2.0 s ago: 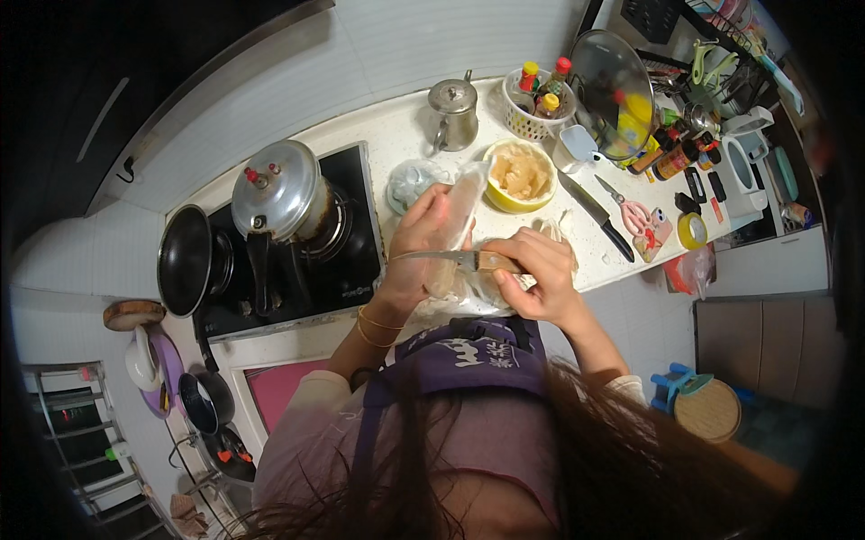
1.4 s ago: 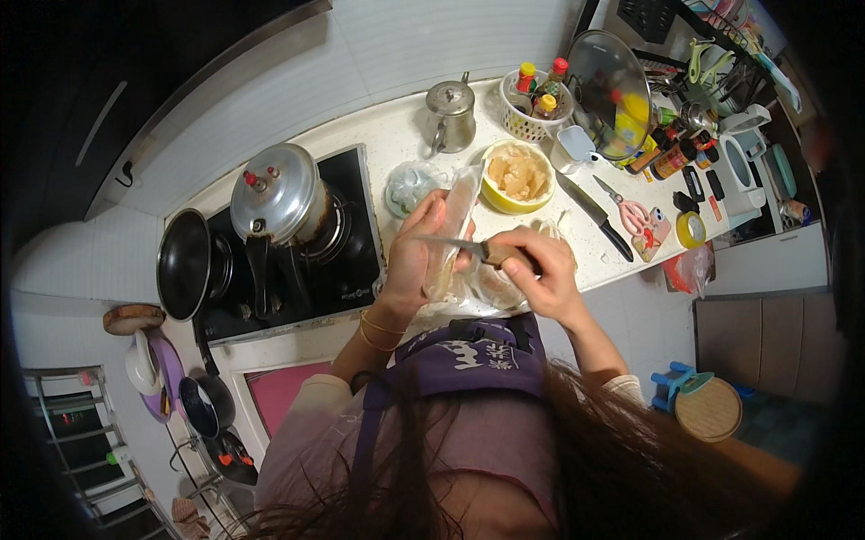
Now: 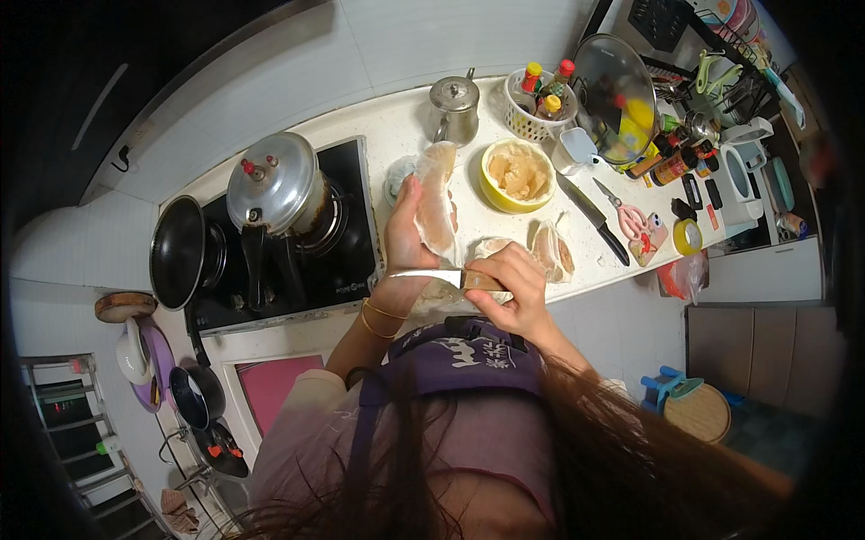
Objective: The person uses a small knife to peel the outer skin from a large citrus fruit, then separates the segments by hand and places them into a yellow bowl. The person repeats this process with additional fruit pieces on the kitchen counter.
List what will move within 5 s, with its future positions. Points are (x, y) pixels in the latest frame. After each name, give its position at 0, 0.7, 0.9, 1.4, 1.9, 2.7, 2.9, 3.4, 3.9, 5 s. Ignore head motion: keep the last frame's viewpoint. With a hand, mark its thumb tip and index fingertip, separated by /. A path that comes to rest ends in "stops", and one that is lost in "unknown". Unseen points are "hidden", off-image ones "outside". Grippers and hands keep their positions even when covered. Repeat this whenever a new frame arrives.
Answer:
small wooden-handled knife: (456, 278) (470, 266) (462, 266) (515, 229) (485, 215) (438, 261) (440, 263) (447, 266) (465, 260) (455, 282)
pomelo segment: (435, 200) (441, 204) (450, 209) (449, 226) (441, 217) (391, 196) (408, 199) (419, 207) (432, 213) (438, 216)
left hand: (406, 177)/(437, 177) (417, 184)/(439, 183) (426, 187)/(447, 192) (428, 191)/(453, 196) (416, 189)/(441, 189) (361, 176)/(395, 194) (377, 175)/(412, 199) (399, 178)/(427, 206) (405, 182)/(436, 204) (412, 182)/(445, 184)
right hand: (466, 291)/(476, 267) (477, 278)/(491, 254) (470, 277)/(485, 253) (504, 250)/(517, 235) (468, 238)/(474, 237) (442, 274)/(455, 259) (441, 280)/(459, 263) (445, 284)/(467, 258) (462, 278)/(483, 258) (456, 298)/(483, 273)

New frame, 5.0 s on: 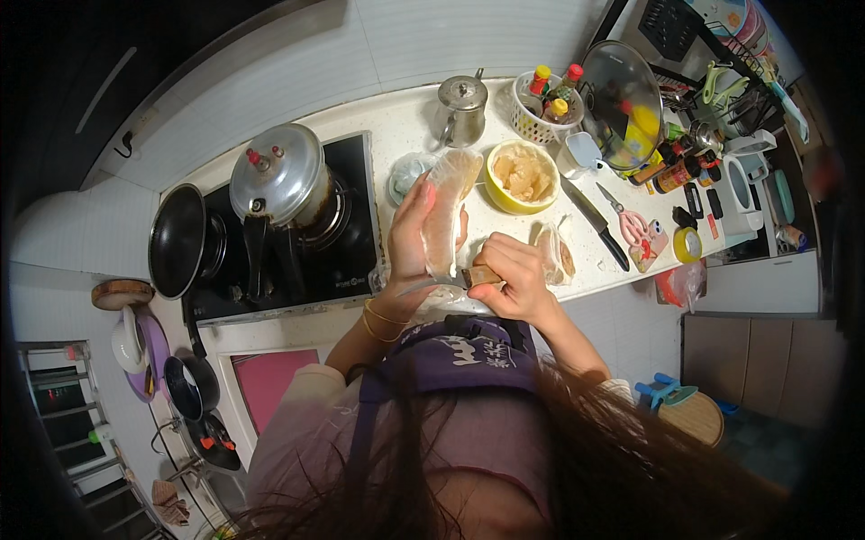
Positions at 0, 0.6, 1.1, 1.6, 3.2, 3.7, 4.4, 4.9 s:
small wooden-handled knife: (459, 279) (464, 271) (467, 266) (467, 261) (490, 219) (471, 217) (467, 248) (462, 261)
pomelo segment: (445, 213) (451, 219) (457, 222) (457, 223) (448, 226) (397, 214) (384, 205) (388, 199)
left hand: (420, 178)/(453, 182) (429, 187)/(457, 177) (437, 195)/(464, 182) (437, 190)/(462, 183) (426, 190)/(441, 172) (376, 188)/(414, 173) (351, 193)/(378, 163) (352, 189)/(367, 156)
right hand: (460, 296)/(488, 272) (463, 290)/(489, 265) (465, 284)/(490, 263) (466, 278)/(490, 259) (467, 241)/(472, 239) (463, 240)/(470, 242) (471, 278)/(483, 256) (469, 287)/(482, 265)

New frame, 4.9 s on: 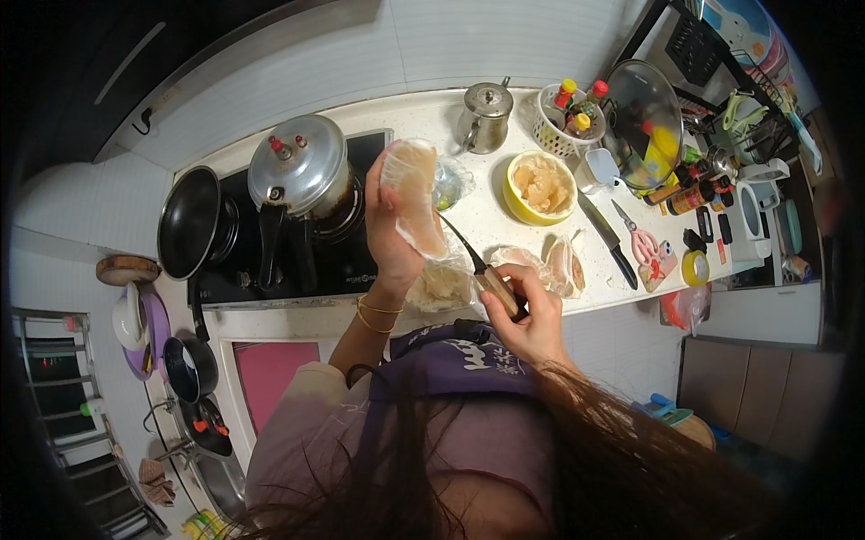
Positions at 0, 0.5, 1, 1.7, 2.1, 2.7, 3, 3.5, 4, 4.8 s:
small wooden-handled knife: (480, 266) (475, 253) (509, 251) (502, 203) (505, 198) (507, 197) (522, 195) (511, 191) (513, 190) (473, 234)
pomelo segment: (412, 198) (421, 198) (415, 197) (460, 228) (463, 229) (461, 228) (458, 227) (460, 229) (460, 229) (455, 242)
left hand: (378, 185)/(394, 154) (394, 195)/(389, 153) (390, 192)/(389, 160) (436, 202)/(457, 175) (441, 212)/(449, 175) (440, 221)/(440, 178) (435, 215)/(443, 173) (441, 218)/(444, 176) (439, 202)/(459, 181) (438, 207)/(486, 220)
right hand: (485, 293)/(499, 272) (479, 278)/(496, 260) (520, 284)/(528, 265) (479, 236)/(480, 235) (483, 233)/(485, 238) (478, 233)/(479, 238) (481, 235)/(478, 234) (479, 232)/(483, 237) (481, 228)/(486, 234) (486, 245)/(495, 224)

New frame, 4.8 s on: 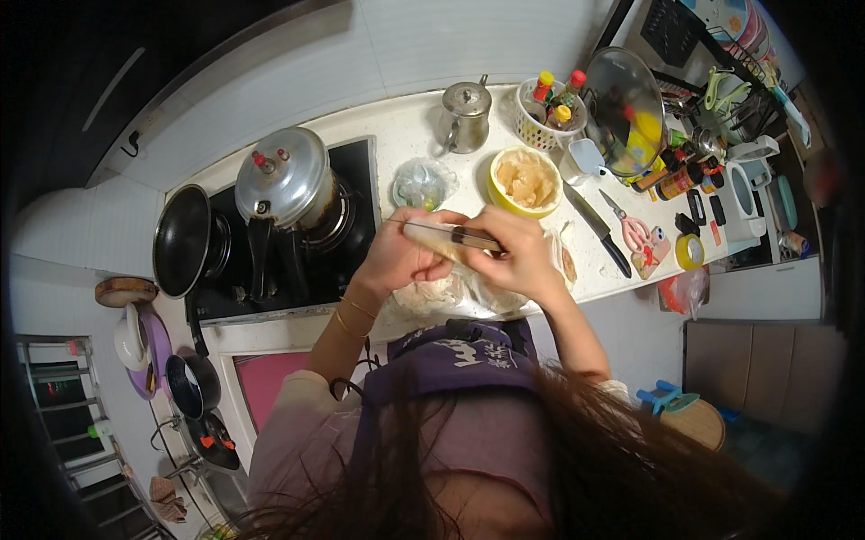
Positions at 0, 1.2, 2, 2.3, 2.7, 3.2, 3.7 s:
small wooden-handled knife: (454, 234) (489, 243) (485, 251) (484, 256) (486, 262) stops
pomelo segment: (438, 243) (443, 211) (443, 218) stops
left hand: (419, 209)/(468, 219) (410, 204)/(422, 175) (414, 211)/(424, 183) stops
right hand: (468, 244)/(475, 222) (489, 270)/(502, 253) (486, 275)/(500, 260) (485, 282)/(498, 268) (488, 287)/(498, 272) (492, 280)/(506, 268) (492, 287)/(504, 271)

